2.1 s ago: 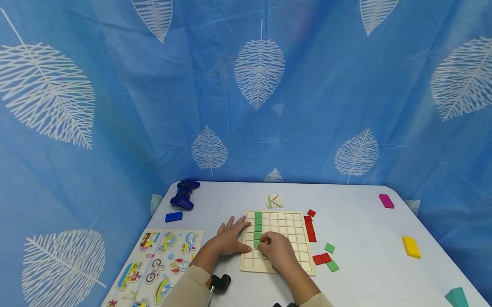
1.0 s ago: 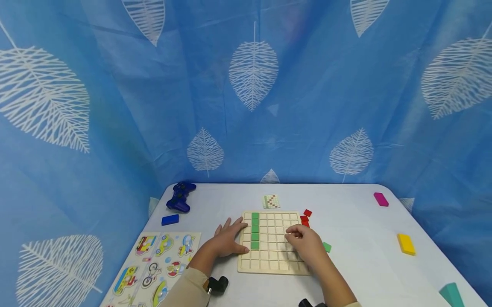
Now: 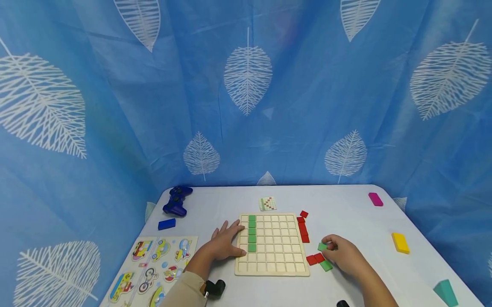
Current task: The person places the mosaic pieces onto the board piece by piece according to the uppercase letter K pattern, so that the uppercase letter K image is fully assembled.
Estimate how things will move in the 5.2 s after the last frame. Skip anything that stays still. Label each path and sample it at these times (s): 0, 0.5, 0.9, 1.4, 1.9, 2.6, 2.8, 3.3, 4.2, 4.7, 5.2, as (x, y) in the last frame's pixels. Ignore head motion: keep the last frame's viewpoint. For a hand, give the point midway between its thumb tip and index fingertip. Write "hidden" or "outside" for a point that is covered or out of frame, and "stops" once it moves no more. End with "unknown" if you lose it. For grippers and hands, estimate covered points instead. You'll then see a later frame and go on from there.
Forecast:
green square tile: (323, 247) (322, 247) (322, 247) (312, 241) (285, 242) (256, 251) (253, 253) (253, 254) stops
right hand: (324, 250) (324, 250) (325, 250) (313, 245) (286, 245) (257, 255) (254, 256) (255, 259) (255, 260) (255, 260) (268, 250)

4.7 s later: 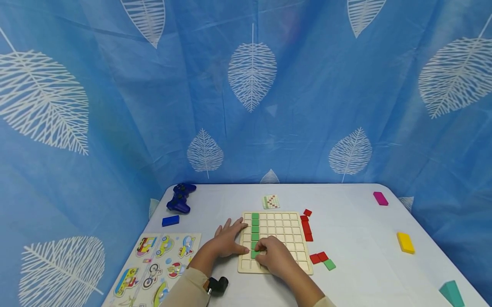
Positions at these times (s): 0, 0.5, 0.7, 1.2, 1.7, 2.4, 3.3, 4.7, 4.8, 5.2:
green square tile: (330, 264) (330, 264) (330, 264) (330, 264) (330, 262) (330, 263) (312, 252) (258, 259) stops
right hand: (258, 258) (271, 248) (286, 246) (320, 250) (325, 263) (328, 267) (312, 255) (257, 264) stops

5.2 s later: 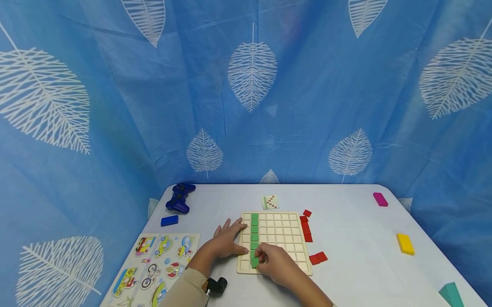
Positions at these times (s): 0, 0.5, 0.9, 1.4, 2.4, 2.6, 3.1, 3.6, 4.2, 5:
red square tile: (322, 257) (322, 257) (322, 257) (322, 257) (322, 257) (322, 256) (322, 256) (324, 256) (311, 240) (277, 231)
right hand: (258, 267) (258, 270) (258, 269) (258, 268) (316, 252) (319, 258) (320, 260) (321, 259) (310, 243) (274, 233)

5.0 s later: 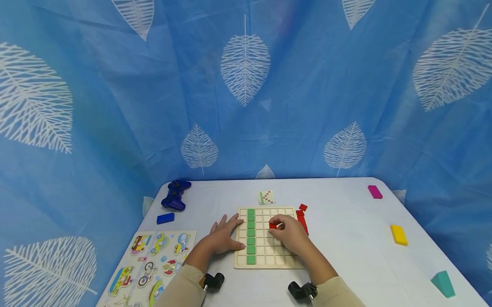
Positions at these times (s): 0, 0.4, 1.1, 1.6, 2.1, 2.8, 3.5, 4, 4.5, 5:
red square tile: (273, 226) (262, 226) (259, 229) stops
red square tile: (307, 232) (307, 232) (307, 232) (307, 232) (307, 232) (307, 232) (304, 232) (308, 230) (308, 228) (301, 223)
right hand: (270, 228) (259, 229) (256, 232) (256, 233) (258, 234) (266, 227) (306, 227) (310, 229) (309, 231) (301, 226)

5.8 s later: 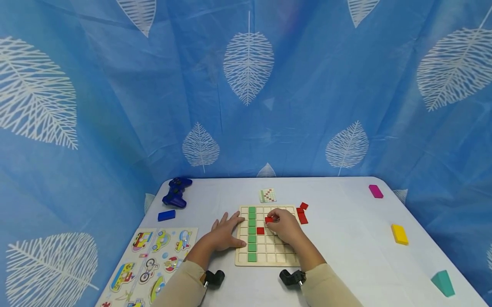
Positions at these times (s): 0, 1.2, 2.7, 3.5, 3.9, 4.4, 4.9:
red square tile: (304, 221) (304, 221) (304, 219) (305, 217) (295, 214) (276, 214) (275, 214)
right hand: (269, 222) (269, 224) (306, 221) (307, 219) (296, 216) (278, 216) (276, 216)

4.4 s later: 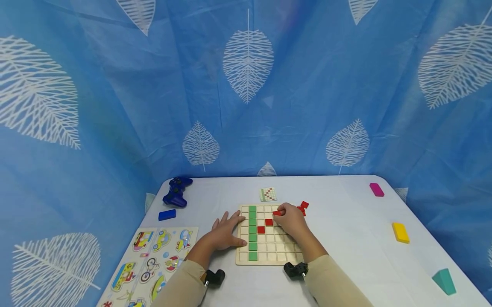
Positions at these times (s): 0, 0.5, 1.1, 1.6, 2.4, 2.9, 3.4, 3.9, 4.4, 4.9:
red square tile: (304, 205) (304, 205) (304, 205) (304, 205) (304, 204) (305, 205) (303, 207) (298, 205) (287, 206) (284, 208)
right hand: (278, 215) (276, 215) (276, 215) (277, 215) (304, 205) (302, 209) (303, 210) (299, 207) (288, 209) (286, 211)

